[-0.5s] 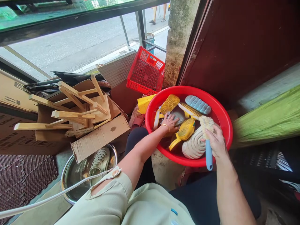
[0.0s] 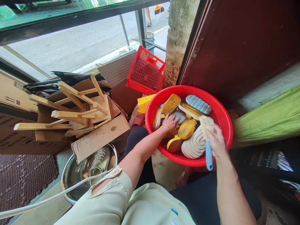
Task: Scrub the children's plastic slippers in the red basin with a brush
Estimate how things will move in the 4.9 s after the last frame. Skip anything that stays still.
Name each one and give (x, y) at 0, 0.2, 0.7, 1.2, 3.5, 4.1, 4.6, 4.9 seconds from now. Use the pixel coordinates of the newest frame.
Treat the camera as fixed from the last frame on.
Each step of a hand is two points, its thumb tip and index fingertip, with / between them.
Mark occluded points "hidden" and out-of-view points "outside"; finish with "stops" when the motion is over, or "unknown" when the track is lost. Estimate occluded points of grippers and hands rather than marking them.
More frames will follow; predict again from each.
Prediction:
scrub brush with blue handle: (207, 137) (207, 139) (211, 138) (205, 132) (190, 131) (201, 133) (201, 132) (203, 130)
light blue child's slipper: (178, 117) (178, 117) (178, 116) (185, 111) hidden (187, 103) (182, 114) (194, 113)
left hand: (179, 127)/(179, 118) (179, 126)/(178, 118) (177, 125)/(179, 115) (183, 119)/(182, 106) unknown
right hand: (204, 129)/(212, 124) (205, 129)/(212, 124) (207, 130)/(216, 125) (205, 125)/(211, 119) (188, 130)/(188, 121) (201, 139)/(201, 129) (201, 136)/(203, 126) (202, 134)/(206, 124)

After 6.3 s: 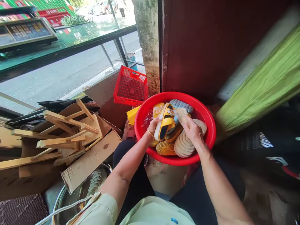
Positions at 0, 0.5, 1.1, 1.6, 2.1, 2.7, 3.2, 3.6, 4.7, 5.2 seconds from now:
scrub brush with blue handle: (184, 119) (172, 129) (186, 125) (186, 127) (186, 122) (189, 136) (179, 120) (176, 127) (187, 125) (187, 124)
light blue child's slipper: (177, 115) (177, 115) (177, 115) (171, 120) (169, 116) (177, 112) (159, 112) (167, 115) (156, 111) (154, 115)
yellow slipper with blue insole and white trim: (165, 122) (157, 118) (151, 115) (146, 121) stops
left hand: (161, 119)/(167, 118) (154, 111)/(163, 111) (152, 110)/(152, 110) (176, 129)/(171, 118) (171, 123)/(169, 116) (176, 128)/(170, 106) (160, 113)/(166, 116) (169, 119)/(168, 113) (153, 109)/(153, 110) (180, 141)/(174, 127)
right hand: (185, 123)/(184, 116) (176, 136)/(174, 125) (187, 131)/(189, 121) (186, 130)/(188, 121) (185, 127)/(188, 119) (182, 122)/(186, 117) (180, 126)/(181, 117) (174, 128)/(172, 122) (188, 130)/(189, 121) (189, 130)/(189, 121)

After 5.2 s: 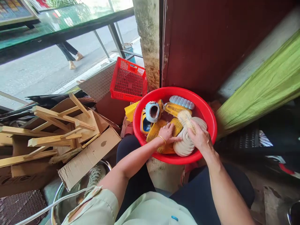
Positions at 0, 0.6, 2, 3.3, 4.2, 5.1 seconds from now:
scrub brush with blue handle: (188, 122) (191, 120) (178, 123) (175, 130) hidden hidden
yellow slipper with green dinosaur: (174, 128) (170, 125) (170, 118) (168, 119) (175, 107) (149, 105)
left hand: (180, 139)/(173, 124) (172, 125)/(174, 122) (171, 121)/(170, 115) (167, 116)/(168, 115) (172, 124)/(162, 104) (154, 110)/(146, 100)
right hand: (189, 129)/(190, 120) (189, 126)/(192, 117) (176, 123)/(173, 121) (178, 132)/(175, 127) unknown

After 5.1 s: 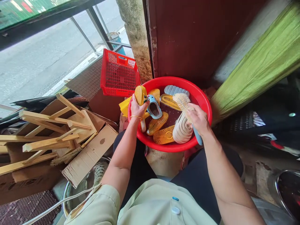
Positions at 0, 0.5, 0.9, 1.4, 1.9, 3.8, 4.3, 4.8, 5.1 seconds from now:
scrub brush with blue handle: hidden hidden (190, 111) (189, 104) (166, 123) (182, 118) (184, 115) (185, 113) (190, 114)
yellow slipper with green dinosaur: (141, 96) (139, 106) stops
yellow slipper with green dinosaur: (157, 123) (164, 122) (167, 115) (164, 110) (159, 104) (157, 100) (146, 110) stops
yellow slipper with light blue decoration: (164, 136) (164, 136) (164, 136) (164, 136) (164, 136) (164, 136) (167, 134) (167, 123) (163, 116)
left hand: (148, 102)/(138, 93) (166, 128)/(164, 120) (168, 121)/(166, 114) (165, 109)/(163, 104) (153, 100)/(162, 103) (160, 108)/(152, 93) (169, 140)/(173, 127) (165, 133)/(169, 116) (162, 125)/(162, 111)

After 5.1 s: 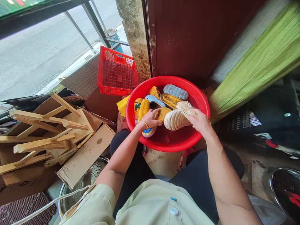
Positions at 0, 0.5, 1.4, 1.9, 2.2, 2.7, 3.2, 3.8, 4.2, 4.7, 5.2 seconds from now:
scrub brush with blue handle: (189, 114) (187, 116) (173, 117) (190, 121) (195, 119) (202, 111) (199, 104) (181, 105) (177, 107) (174, 118) (170, 122)
yellow slipper with blue insole and white trim: (172, 101) (172, 101) (172, 101) (172, 101) (172, 101) (192, 96) (217, 72) (151, 110) (157, 123) (151, 111) (152, 112)
yellow slipper with light blue decoration: (162, 115) (158, 109) (161, 110) (157, 103) (166, 114) stops
left hand: (161, 124)/(161, 110) (159, 110)/(159, 107) (157, 104)/(165, 107) (157, 110)/(153, 99) (171, 108)/(174, 105) (184, 107)/(185, 100) (181, 97)/(180, 84) (151, 100)/(163, 104) (160, 108)/(167, 111) (140, 97)/(151, 99) unknown
right hand: (190, 116)/(189, 110) (186, 118)/(186, 112) (171, 120)/(169, 112) (188, 124)/(185, 118) (195, 121)/(192, 115) (204, 115)/(202, 107) (199, 109)/(200, 101) (179, 111)/(178, 102) (182, 114)/(181, 104) (179, 123)/(175, 114) (174, 124)/(170, 116)

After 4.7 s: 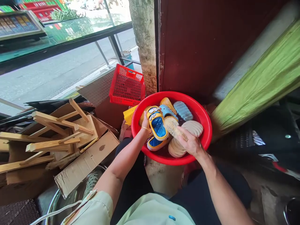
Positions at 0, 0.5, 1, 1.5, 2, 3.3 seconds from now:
scrub brush with blue handle: (176, 130) (173, 134) (194, 131) (190, 132) stops
yellow slipper with blue insole and white trim: (157, 122) (157, 124) (157, 125) (157, 127) stops
right hand: (181, 135)/(177, 127) (177, 136)/(173, 128) (193, 136)/(194, 128) (190, 136)/(191, 129) stops

